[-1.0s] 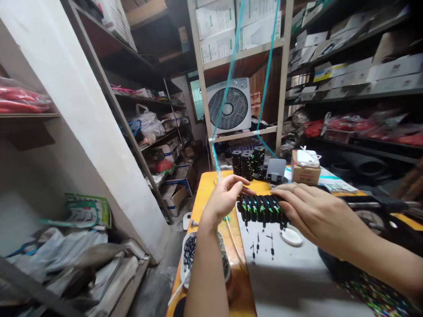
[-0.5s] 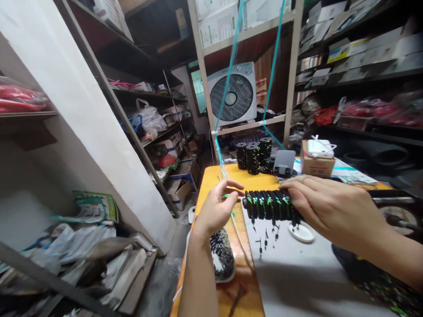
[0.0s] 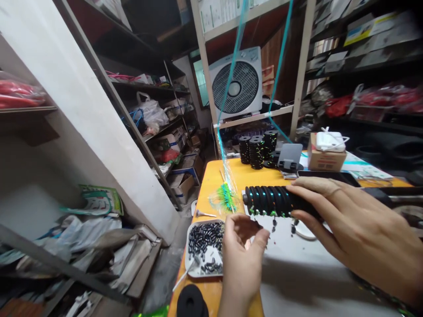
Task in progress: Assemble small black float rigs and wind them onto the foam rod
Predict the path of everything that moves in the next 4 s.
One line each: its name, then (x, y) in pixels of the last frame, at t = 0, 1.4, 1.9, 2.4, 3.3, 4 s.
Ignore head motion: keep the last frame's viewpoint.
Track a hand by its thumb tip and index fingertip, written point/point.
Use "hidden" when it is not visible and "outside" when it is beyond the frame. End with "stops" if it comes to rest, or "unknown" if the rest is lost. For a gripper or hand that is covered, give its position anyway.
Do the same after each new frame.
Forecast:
black foam spool rod wound with float rigs: hidden (286, 200) (287, 200) (300, 200) (304, 196) (303, 197)
left hand: (265, 227)/(250, 222) (260, 229)/(268, 246) (252, 215)/(257, 230) (253, 187)/(268, 190) (259, 211)/(276, 196) (258, 211)/(274, 196)

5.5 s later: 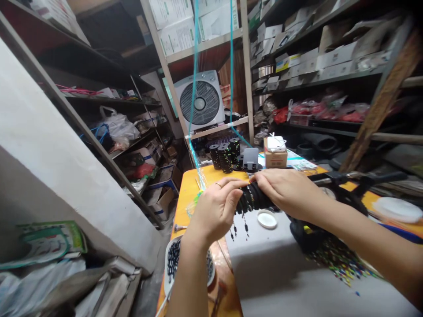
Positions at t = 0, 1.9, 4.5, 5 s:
black foam spool rod wound with float rigs: (263, 194) (256, 194) (253, 196) (250, 196)
left hand: (241, 186)/(251, 187) (237, 186)/(249, 186) (237, 181)/(242, 186) (243, 225)/(231, 189)
right hand: (249, 185)/(254, 184) (259, 186)/(255, 185) (244, 239)/(246, 235) unknown

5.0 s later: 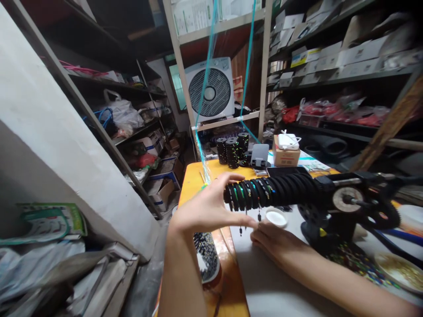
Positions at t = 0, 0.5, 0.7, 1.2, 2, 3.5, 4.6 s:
black foam spool rod wound with float rigs: (268, 190) (262, 192) (259, 193) (258, 193) (256, 193) (274, 189) (268, 192)
left hand: (260, 220)/(245, 182) (251, 216)/(247, 185) (249, 216)/(250, 185) (253, 216)/(249, 182) (252, 214)/(247, 184) (259, 205)/(260, 178) (265, 205)/(262, 180)

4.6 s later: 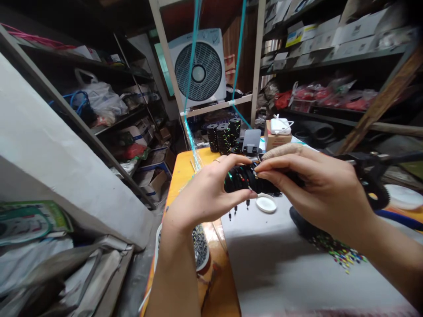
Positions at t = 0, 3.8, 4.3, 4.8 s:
black foam spool rod wound with float rigs: (259, 179) (247, 182) (238, 183) (236, 183)
left hand: (255, 194)/(253, 166) (230, 202)/(215, 176) stops

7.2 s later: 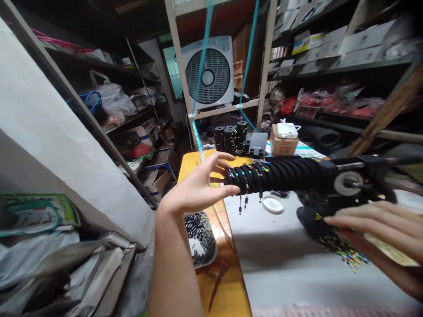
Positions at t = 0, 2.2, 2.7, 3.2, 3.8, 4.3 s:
left hand: (242, 189)/(233, 164) (264, 187)/(259, 169) (265, 188)/(259, 170) (264, 187)/(257, 170) stops

